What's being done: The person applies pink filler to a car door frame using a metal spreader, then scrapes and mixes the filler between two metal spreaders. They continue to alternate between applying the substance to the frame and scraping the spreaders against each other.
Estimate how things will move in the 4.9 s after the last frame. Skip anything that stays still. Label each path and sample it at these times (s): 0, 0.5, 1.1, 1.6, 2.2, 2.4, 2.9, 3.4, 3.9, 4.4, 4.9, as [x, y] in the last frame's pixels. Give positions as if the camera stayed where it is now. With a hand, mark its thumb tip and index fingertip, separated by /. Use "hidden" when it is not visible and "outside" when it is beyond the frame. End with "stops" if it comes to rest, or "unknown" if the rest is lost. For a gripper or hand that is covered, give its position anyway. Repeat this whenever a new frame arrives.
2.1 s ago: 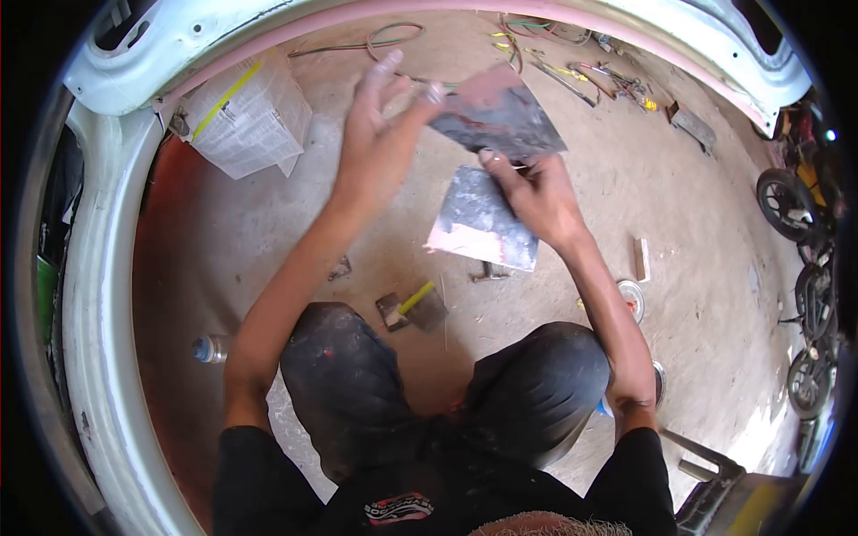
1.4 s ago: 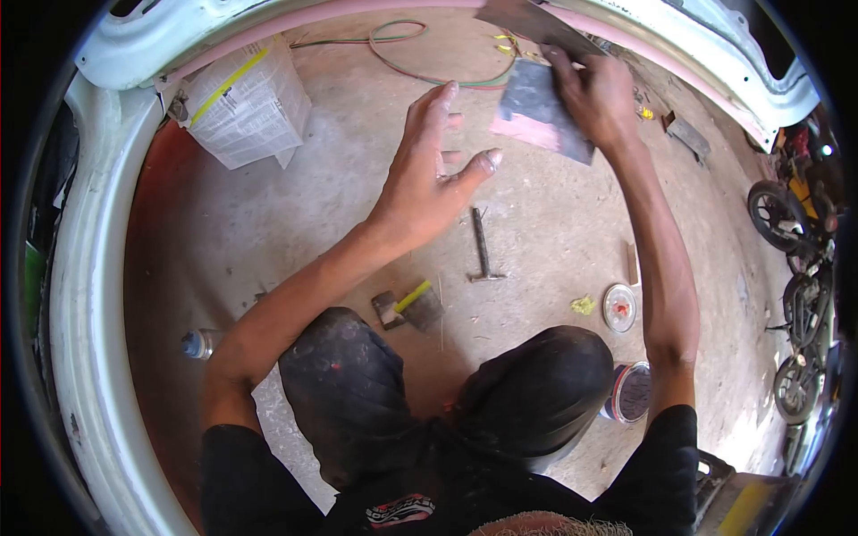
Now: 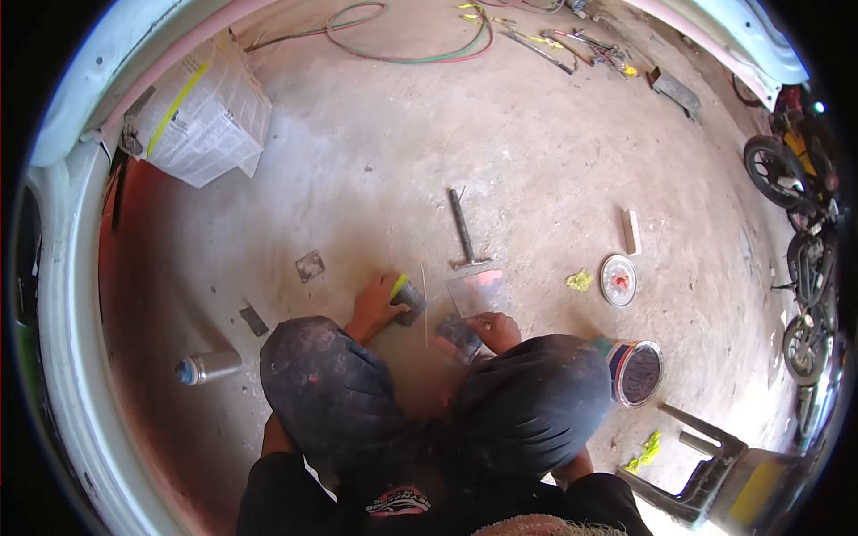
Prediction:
metal spreader with yellow grip: [406, 299] [433, 173] [241, 70] [309, 36] [371, 19] [341, 17] [331, 5] outside outside stops
left hand: [408, 307]/[398, 279] [411, 157]/[405, 138] [340, 3]/[364, 24] [363, 18]/[369, 24] [366, 3]/[374, 10] [342, 4]/[355, 18] outside/[355, 11] outside/[356, 9] outside [370, 8]/[374, 18] outside/[366, 5]
right hand: [471, 323]/[477, 320] [462, 242]/[460, 220] [370, 72]/[405, 62] [391, 53]/[419, 52] [422, 29]/[428, 51] [399, 21]/[404, 48] [398, 10]/[404, 37] [400, 10]/[409, 30] [404, 18]/[391, 20] [413, 16]/[425, 45] [406, 16]/[410, 35]

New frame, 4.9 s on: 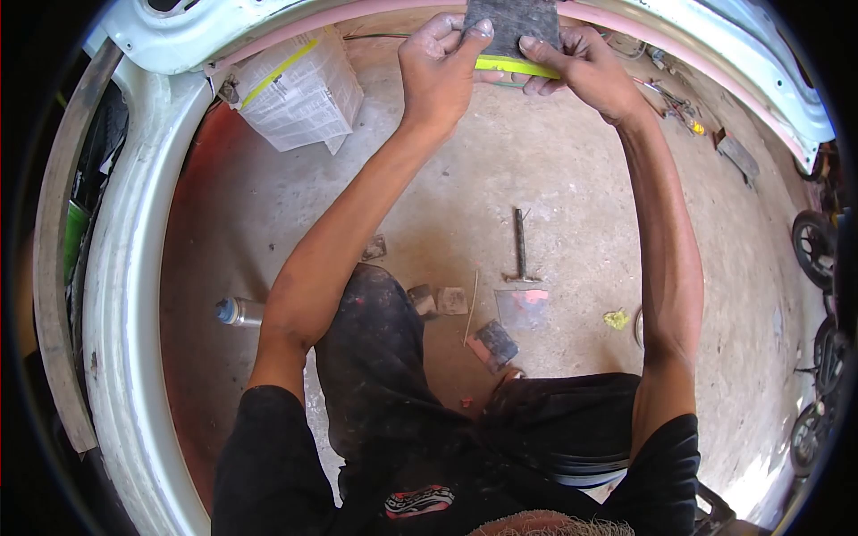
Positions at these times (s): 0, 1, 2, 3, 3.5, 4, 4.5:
metal spreader with yellow grip: [512, 32] [507, 31] [513, 68] [528, 79] [501, 75] [514, 94] [484, 116]
left hand: [489, 25]/[491, 30] [481, 21]/[485, 27] [466, 33]/outside [541, 86]/outside [417, 65]/[358, 12] [540, 65]/outside [621, 218]/[638, 154]
right hand: [520, 47]/[517, 62] [515, 47]/[515, 59] [523, 77]/[537, 90] [520, 95]/[535, 94] [508, 83]/[529, 90] [511, 107]/[525, 113] [502, 123]/[508, 126]

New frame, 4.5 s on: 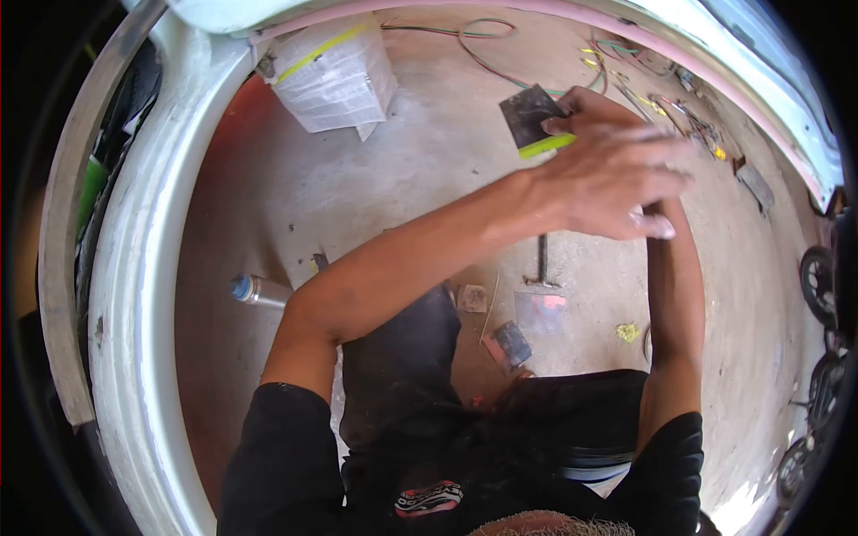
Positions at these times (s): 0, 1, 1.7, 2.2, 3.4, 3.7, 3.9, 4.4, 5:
metal spreader with yellow grip: [535, 121] [561, 113] [576, 92] [564, 92] [638, 94] [627, 65] [557, 40] [597, 57] [407, 26]
left hand: [662, 235]/[683, 179] [551, 79]/[559, 16] [353, 35]/[344, 31] outside/[456, 1] [602, 367]/[604, 334] [596, 360]/[593, 325] [594, 366]/[592, 328] [584, 365]/[581, 316] [561, 390]/[574, 324]
right hand: [552, 129]/[555, 133] [567, 121]/[573, 133] [582, 99]/[586, 114] [566, 96]/[575, 114] [649, 112]/[658, 125] [636, 79]/[650, 93] [567, 52]/[591, 72] [603, 64]/[616, 80] [412, 34]/[445, 33]

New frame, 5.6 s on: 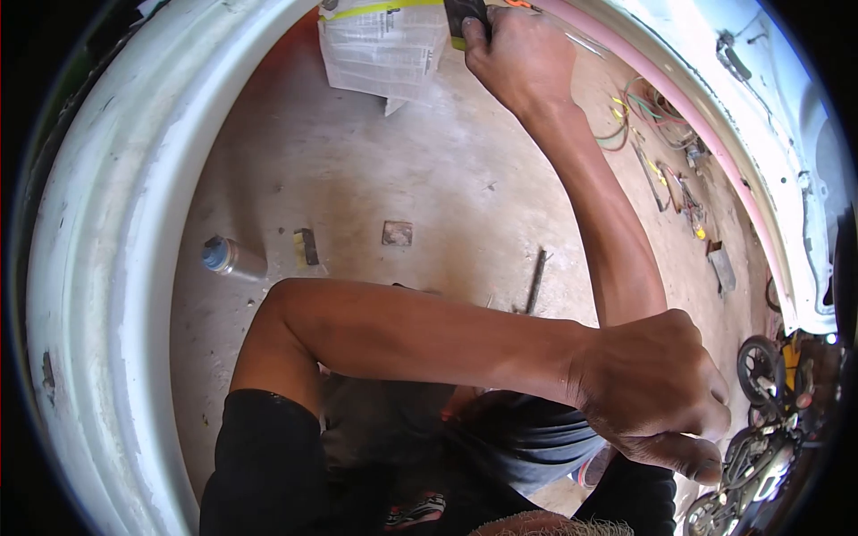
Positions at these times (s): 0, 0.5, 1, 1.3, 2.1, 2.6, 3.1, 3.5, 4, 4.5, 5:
metal spreader with yellow grip: [465, 19] [425, 3] [571, 49] [711, 200] [759, 342] [766, 343] [759, 345] [772, 333] [770, 331] [771, 330] [770, 321]
left hand: [683, 496]/[672, 419] [690, 486]/[677, 412] [750, 399]/[726, 364] [725, 282]/[702, 303] [682, 223]/[671, 202] [684, 235]/[673, 211] [679, 235]/[672, 219] [685, 203]/[674, 179] [711, 173]/[709, 137] [709, 164]/[710, 139] [715, 164]/[712, 141]
right hand: [474, 21]/[492, 35] [437, 3]/[451, 13] [585, 80]/[590, 88] [712, 220]/[709, 230] [760, 349]/[751, 345] [767, 354]/[762, 347] [765, 353]/[765, 351] [781, 344]/[782, 341] [781, 338]/[783, 335] [782, 337]/[784, 335] [783, 323]/[784, 321]

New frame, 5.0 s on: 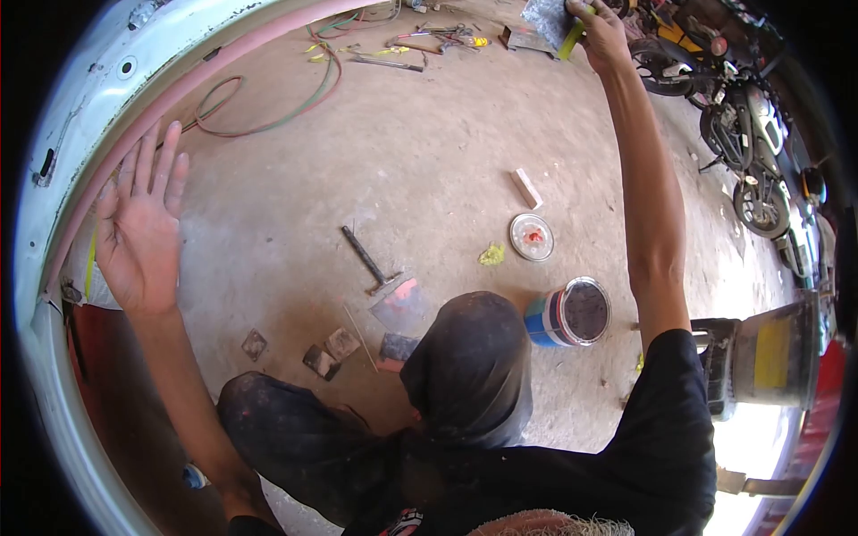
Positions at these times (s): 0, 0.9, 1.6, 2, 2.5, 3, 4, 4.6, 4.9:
metal spreader with yellow grip: [554, 21] [453, 44] [291, 278] [313, 296] [308, 299] [311, 305] [314, 300] stops
left hand: [112, 183]/[141, 125] [91, 214]/[128, 153] [170, 192]/[117, 157] [317, 176]/[279, 101] [194, 184]/[131, 132] [114, 229]/[95, 249] [49, 295]/[86, 181] unknown
right hand: [569, 3]/[568, 1] [471, 17]/[464, 11] [280, 254]/[276, 247] [296, 271]/[287, 260] [295, 284]/[289, 282] stops

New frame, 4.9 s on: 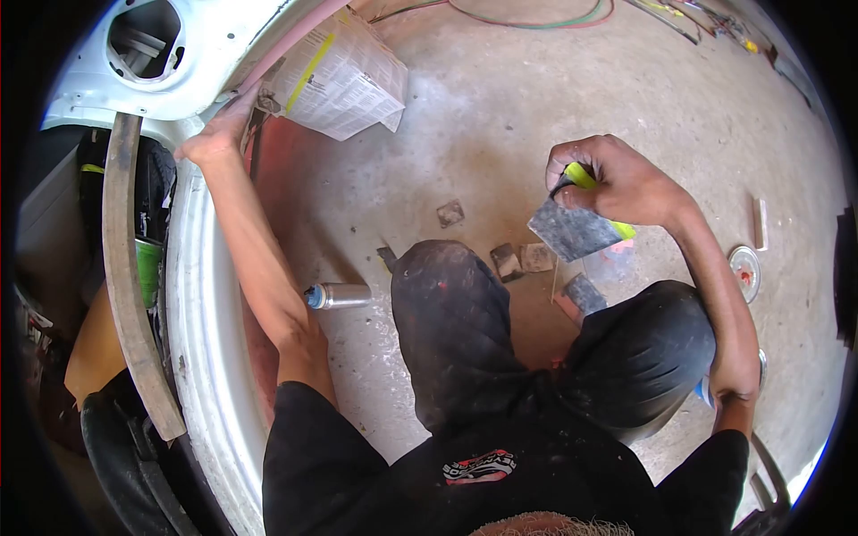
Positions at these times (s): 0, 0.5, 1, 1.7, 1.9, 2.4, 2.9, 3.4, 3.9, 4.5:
dark metal spreader with pink edge: [579, 299] [579, 299] [579, 299] [579, 299] [576, 297] [585, 253] [542, 254] [547, 264] [546, 262] [551, 275]
metal spreader with yellow grip: [579, 221] [574, 221] [617, 178] [601, 326] [605, 328] [608, 300] [606, 289] [581, 290] [577, 274] [574, 275]
dark worn sandpaper piece: [505, 261] [505, 261] [513, 257] [463, 259] stops
light brown sandpaper piece: [536, 257] [536, 257] [536, 257] [473, 237] stops
thin wooden stick: [555, 279] [555, 279] [555, 279] [555, 279] [555, 279] [556, 213] [581, 205] stops
left hand: [176, 149]/[232, 85] [245, 120]/[351, 56] [528, 266]/[524, 238] [473, 230]/[467, 216] [521, 247]/[518, 237] [547, 243]/[550, 240] [546, 237]/[559, 235] [544, 222]/[569, 236] [534, 216]/[570, 240] [569, 259]/[575, 262]
right hand: [569, 200]/[561, 188] [568, 197]/[561, 186] [617, 163]/[612, 147] [601, 286]/[612, 293] [585, 307]/[600, 290] [595, 261]/[602, 266] [606, 250]/[597, 265] [585, 263]/[579, 254] [573, 270]/[574, 257] [561, 267]/[561, 260]

